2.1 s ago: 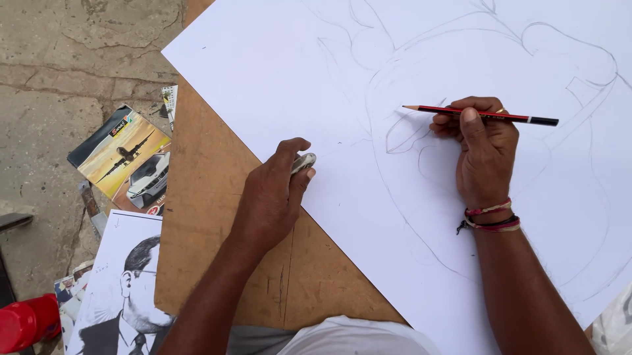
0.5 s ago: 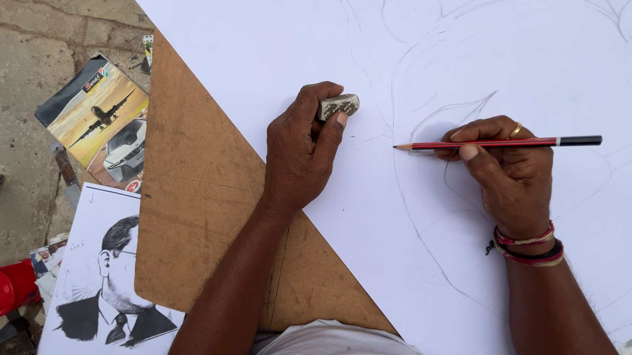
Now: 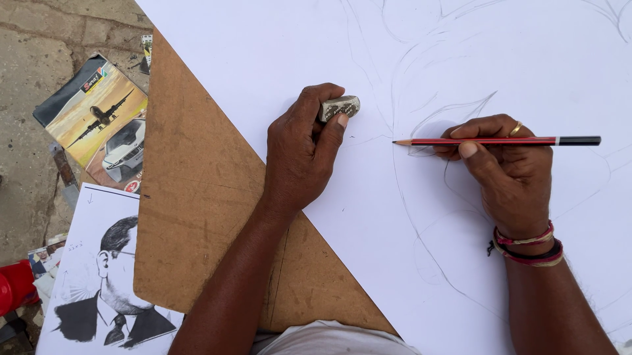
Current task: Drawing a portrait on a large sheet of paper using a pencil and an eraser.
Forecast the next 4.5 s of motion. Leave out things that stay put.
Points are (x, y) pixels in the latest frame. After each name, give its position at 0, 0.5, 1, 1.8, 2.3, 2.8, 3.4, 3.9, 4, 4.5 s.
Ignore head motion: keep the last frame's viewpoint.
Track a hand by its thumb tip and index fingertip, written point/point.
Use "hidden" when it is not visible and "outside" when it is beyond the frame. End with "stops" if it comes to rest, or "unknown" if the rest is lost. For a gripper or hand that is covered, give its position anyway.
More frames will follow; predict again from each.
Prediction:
red and black pencil: (497, 142) (496, 137) (496, 134) (494, 116) (491, 101) (489, 87) (489, 79) (494, 75) (494, 75) (499, 74)
right hand: (465, 142)/(459, 139) (467, 135)/(460, 130) (466, 131)/(460, 129) (466, 114)/(458, 110) (464, 98)/(456, 94) (462, 83)/(454, 80) (463, 72)/(456, 70) (468, 66)/(462, 65) (469, 66)/(463, 63) (474, 64)/(467, 61)

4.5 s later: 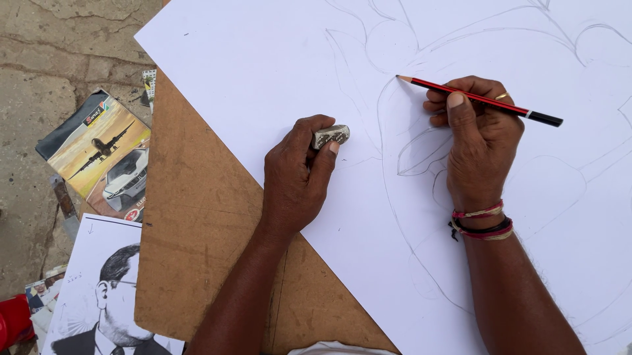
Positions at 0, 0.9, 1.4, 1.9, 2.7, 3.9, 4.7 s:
red and black pencil: (480, 100) (469, 107) (472, 101) (470, 97) (495, 85) (468, 108) (466, 127)
right hand: (456, 91)/(451, 88) (444, 104)/(438, 100) (449, 93)/(443, 89) (449, 90)/(443, 85) (478, 74)/(471, 70) (445, 105)/(435, 102) (442, 125)/(434, 121)

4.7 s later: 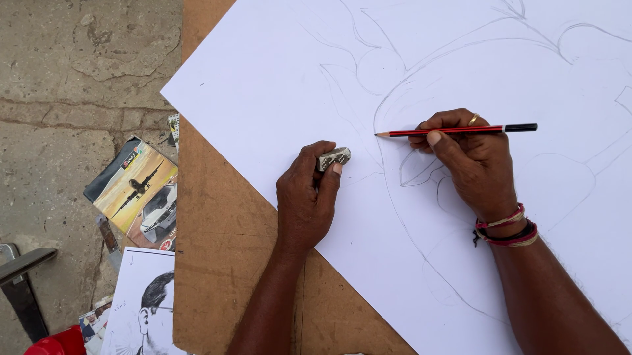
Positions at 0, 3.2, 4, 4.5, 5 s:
red and black pencil: (456, 131) outside (590, 254) (590, 254) outside
worn grey-white eraser: (334, 158) (223, 191) (457, 336) (190, 190) (208, 167)
large white paper with portrait sketch: (474, 148) (397, 107) (373, 91) (375, 123) (412, 123)
left hand: (336, 163)/(333, 147) (226, 195)/(226, 189) (458, 338)/(452, 329) (194, 194)/(189, 188) (214, 169)/(206, 164)
right hand: (432, 132)/(426, 128) outside (554, 255)/(578, 238) (561, 257)/(581, 234) (605, 277)/(615, 263)

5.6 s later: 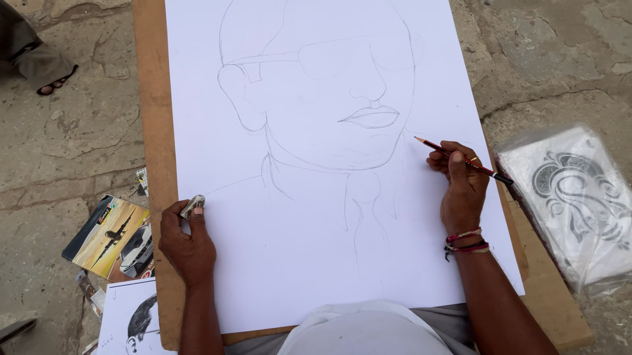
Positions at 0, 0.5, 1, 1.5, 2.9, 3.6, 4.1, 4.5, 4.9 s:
red and black pencil: (464, 160) (451, 176) (457, 149) (453, 149) (447, 168) (433, 173) (422, 175) (407, 169) (398, 168)
right hand: (456, 151)/(444, 146) (437, 172)/(433, 168) (443, 145)/(439, 143) (438, 144)/(435, 142) (431, 164)/(428, 161) (417, 170)/(413, 167) (407, 172)/(402, 169) (393, 167)/(387, 165) (384, 166)/(380, 164)

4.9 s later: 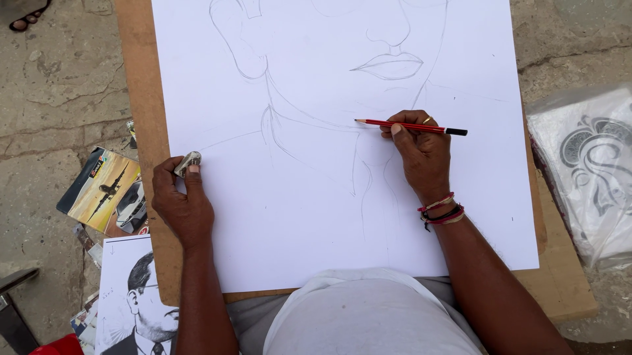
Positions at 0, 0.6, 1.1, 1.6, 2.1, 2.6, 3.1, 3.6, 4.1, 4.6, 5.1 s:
red and black pencil: (411, 126) (441, 136) (444, 135) (495, 104) (544, 187) (544, 182) (554, 183) (567, 140) (578, 17) outside outside
worn grey-white eraser: (188, 163) (187, 163) (188, 160) (188, 158) (188, 134) (194, 172) (188, 171) (193, 186) (179, 23) (188, 22) outside
large white paper with portrait sketch: (342, 97) (342, 97) (342, 97) (342, 97) (354, 79) (353, 85) (372, 69) (367, 82) (369, 76) (397, 10) outside
left hand: (194, 164)/(185, 162) (193, 165)/(185, 162) (194, 162)/(184, 158) (192, 161)/(184, 157) (192, 135)/(186, 132) (198, 173)/(196, 168) (189, 174)/(191, 166) (191, 186)/(195, 179) (186, 27)/(181, 19) (189, 25)/(188, 20) outside
right hand: (396, 124)/(391, 121) (423, 133)/(419, 128) (428, 132)/(424, 127) (480, 96)/(478, 86) (522, 180)/(530, 164) (516, 180)/(528, 159) (527, 180)/(535, 159) (529, 144)/(549, 122) (537, 9)/(538, 5) outside outside

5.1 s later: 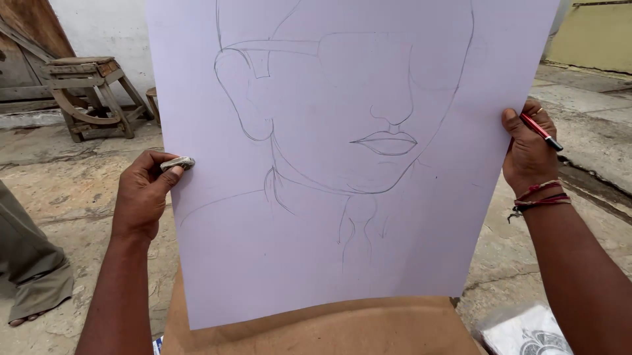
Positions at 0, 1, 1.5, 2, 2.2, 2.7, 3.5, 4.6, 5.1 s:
red and black pencil: (540, 131) (492, 174) (485, 180) (483, 214) (475, 247) (432, 294) (391, 335) hidden hidden
worn grey-white eraser: (178, 163) (188, 182) (198, 218) (198, 217) (210, 222) (205, 314) (210, 332) (226, 336) (228, 324)
large white paper with portrait sketch: (341, 143) (327, 136) (328, 139) (334, 180) (334, 220) (338, 228) (331, 234) (296, 294) (314, 320)
left hand: (181, 167)/(180, 160) (192, 188)/(192, 181) (202, 222)/(202, 215) (203, 221)/(202, 216) (212, 225)/(210, 222) (208, 318)/(203, 309) (214, 334)/(212, 330) (228, 342)/(219, 339) (231, 329)/(216, 323)
right hand: (507, 108)/(513, 106) (466, 160)/(467, 156) (461, 168)/(461, 163) (458, 220)/(471, 204) (456, 253)/(464, 235) (418, 295)/(420, 282) (372, 339)/(375, 329) unknown

